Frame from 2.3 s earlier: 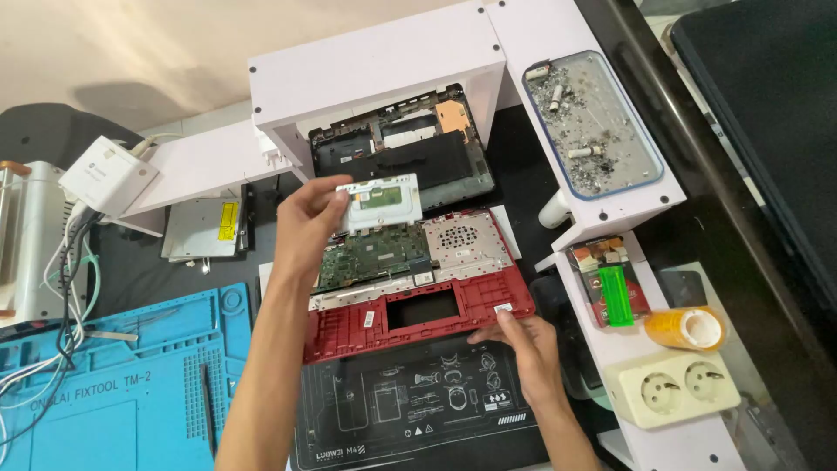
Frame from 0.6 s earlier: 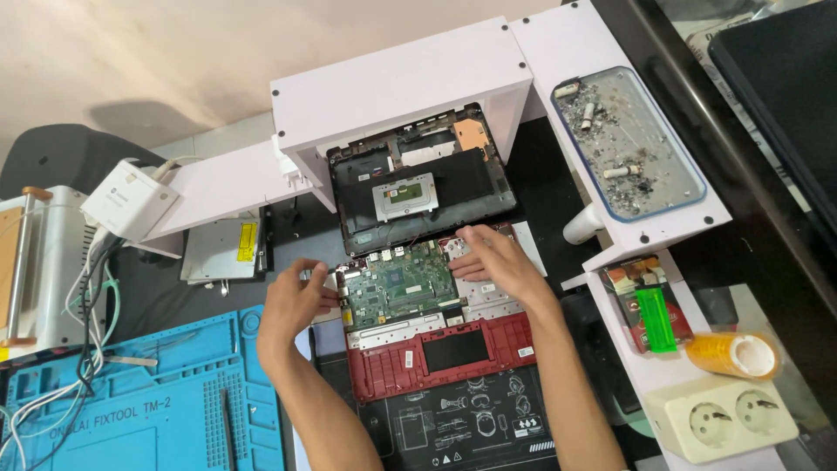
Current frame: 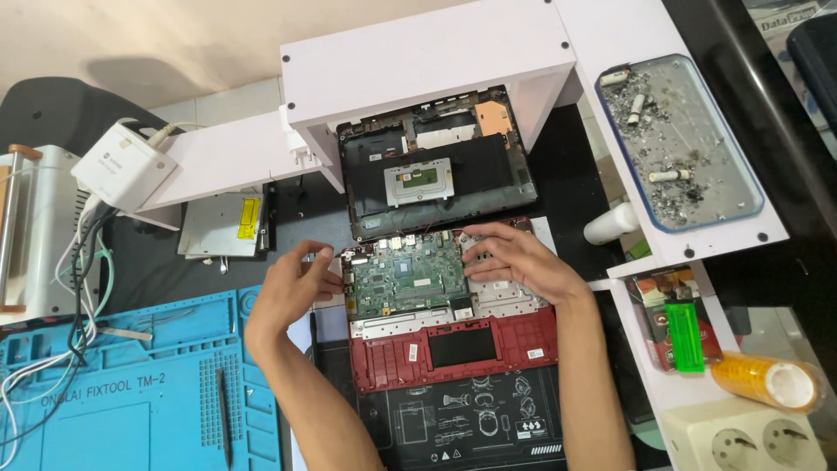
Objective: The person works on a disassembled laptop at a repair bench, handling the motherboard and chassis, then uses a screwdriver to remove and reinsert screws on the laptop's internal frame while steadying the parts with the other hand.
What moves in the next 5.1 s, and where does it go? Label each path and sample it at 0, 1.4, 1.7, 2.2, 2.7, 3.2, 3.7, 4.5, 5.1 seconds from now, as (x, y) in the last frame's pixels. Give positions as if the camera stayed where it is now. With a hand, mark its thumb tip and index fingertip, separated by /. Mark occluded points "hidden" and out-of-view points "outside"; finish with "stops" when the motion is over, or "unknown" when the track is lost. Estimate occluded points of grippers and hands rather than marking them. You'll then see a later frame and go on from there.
left hand: (328, 253)/(332, 252) (360, 269)/(356, 257) (357, 262)/(355, 256) (355, 258)/(355, 255) (358, 266)/(359, 251) (351, 260)/(358, 249) (356, 260)/(357, 255) (357, 249)/(357, 250) (358, 251)/(358, 247)
right hand: (491, 243)/(468, 234) (445, 279)/(441, 237) (445, 280)/(439, 237) (446, 278)/(439, 237) (442, 276)/(438, 236) (437, 273)/(440, 237) (438, 266)/(440, 231) stops

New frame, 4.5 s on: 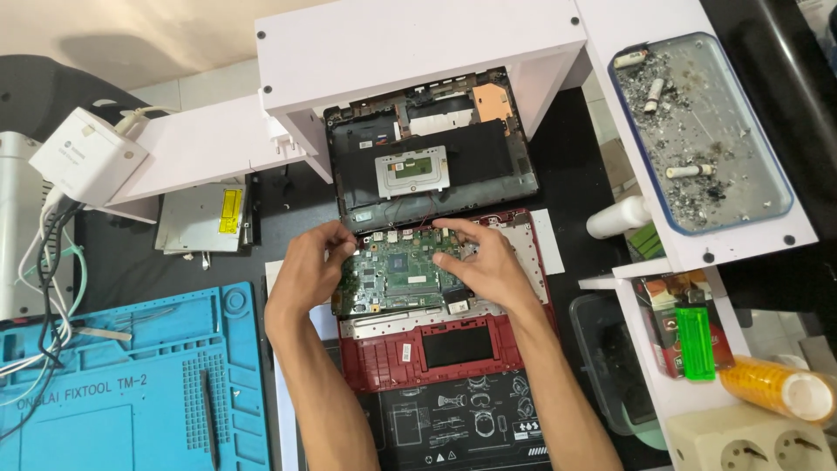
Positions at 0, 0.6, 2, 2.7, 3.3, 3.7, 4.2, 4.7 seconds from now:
green motherboard: (398, 272) (398, 269) (425, 270) (402, 283) (426, 213) (427, 183) (424, 153) (421, 142)
left hand: (350, 245)/(349, 245) (351, 246)/(350, 242) (341, 233)/(336, 232) (352, 262)/(345, 274) (353, 214)/(355, 197) (358, 200)/(357, 181) (373, 185)/(359, 160) (387, 185)/(367, 155)
right hand: (434, 259)/(437, 220) (436, 261)/(440, 224) (463, 253)/(462, 205) (451, 267)/(446, 223) (492, 223)/(499, 181) (498, 177)/(493, 156) (494, 125)/(476, 120) (482, 125)/(472, 114)

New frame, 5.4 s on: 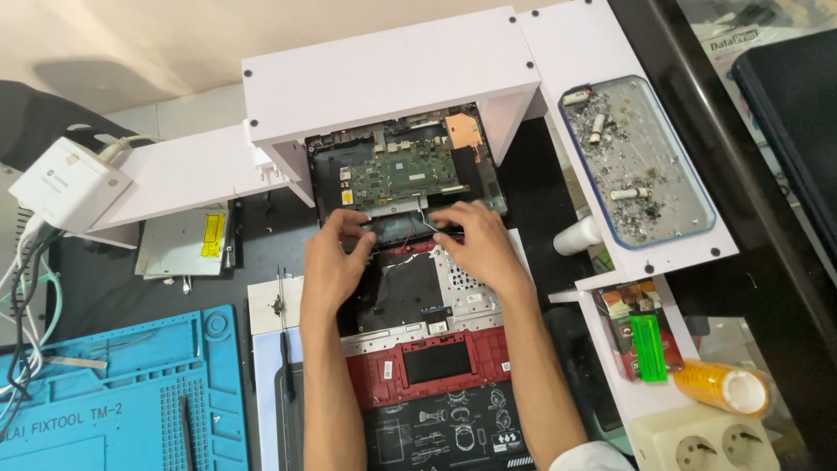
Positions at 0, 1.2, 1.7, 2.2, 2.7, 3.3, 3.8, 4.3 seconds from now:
black screwdriver with blue cap: (285, 351) (285, 351) (285, 351) (285, 351) (289, 350) (285, 294) (338, 285) (247, 260)
left hand: (368, 234)/(359, 219) (330, 227)/(325, 213) (271, 279)/(277, 267) (276, 323)/(260, 318) (288, 335)/(273, 326) (286, 301)/(288, 290) (332, 281)/(339, 273) (246, 253)/(245, 253)
right hand: (437, 236)/(434, 218) (472, 218)/(457, 214) (494, 210)/(481, 203) (480, 218)/(483, 198) (478, 219)/(483, 198) (436, 230)/(435, 202) (395, 257)/(392, 250) (355, 270)/(353, 254)

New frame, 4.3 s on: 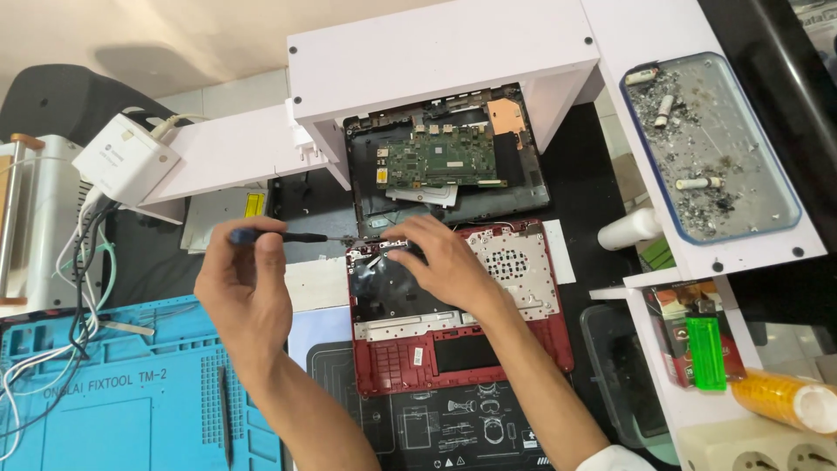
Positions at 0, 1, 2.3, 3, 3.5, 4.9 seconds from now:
black screwdriver with blue cap: (290, 237) (312, 229) (324, 223) (323, 226) (336, 229) (336, 247)
left hand: (288, 230)/(287, 229) (296, 212)/(303, 218) (343, 215)/(322, 210) (343, 218)/(323, 216) (319, 238)/(336, 185) (322, 214)/(325, 231)
right hand: (392, 255)/(391, 239) (384, 269)/(378, 258) stops

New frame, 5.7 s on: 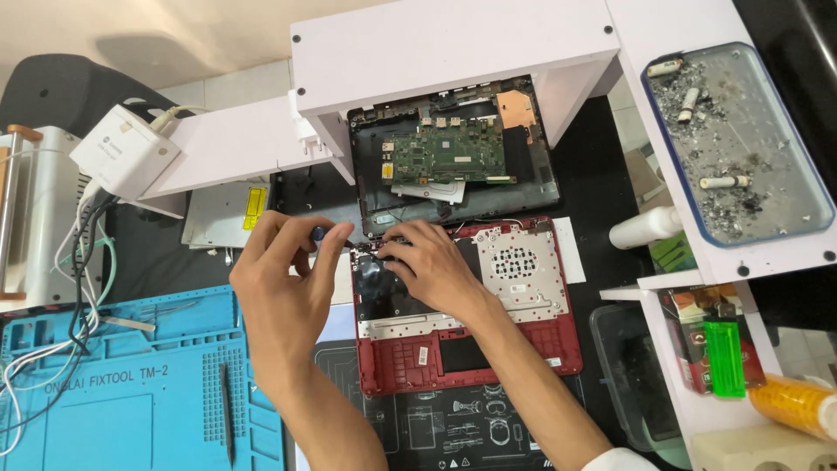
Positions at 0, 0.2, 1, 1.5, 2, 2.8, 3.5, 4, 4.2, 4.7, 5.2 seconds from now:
black screwdriver with blue cap: (323, 235) (322, 239) (320, 258) (331, 257) (335, 257) (329, 252) (327, 244) (330, 242) stops
left hand: (346, 228)/(328, 225) (337, 222)/(318, 228) (349, 229)/(305, 271) (323, 229)/(317, 252) (321, 229)/(327, 254) (362, 240)/(328, 238) (358, 221)/(324, 226) (320, 228)/(318, 223) (328, 227)/(325, 222) (330, 225)/(325, 221) (316, 243)/(324, 204)

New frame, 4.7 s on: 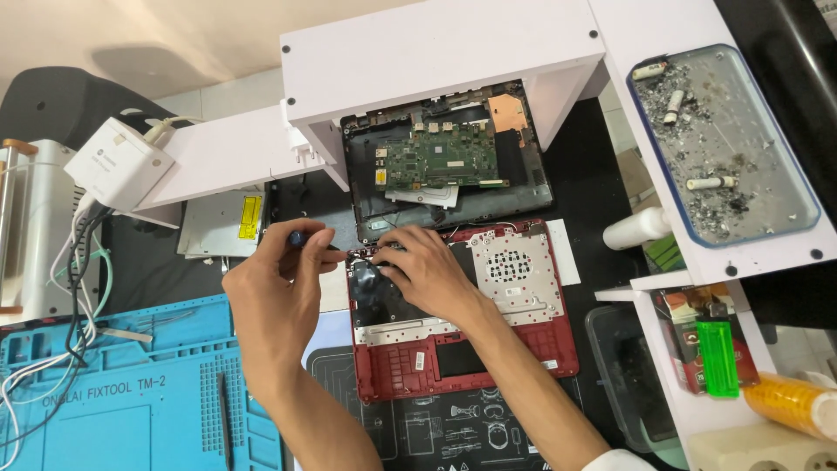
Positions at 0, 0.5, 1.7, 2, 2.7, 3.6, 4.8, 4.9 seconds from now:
black screwdriver with blue cap: (328, 246) (329, 249) (329, 261) (328, 257) (316, 249) (313, 258) (296, 252) (298, 253)
left hand: (322, 232)/(318, 228) (309, 250)/(316, 211) (322, 254)/(331, 241) (330, 247)/(327, 250) (308, 240)/(296, 233) (294, 238)/(289, 235) (277, 235)/(272, 235) (278, 233)/(274, 235)

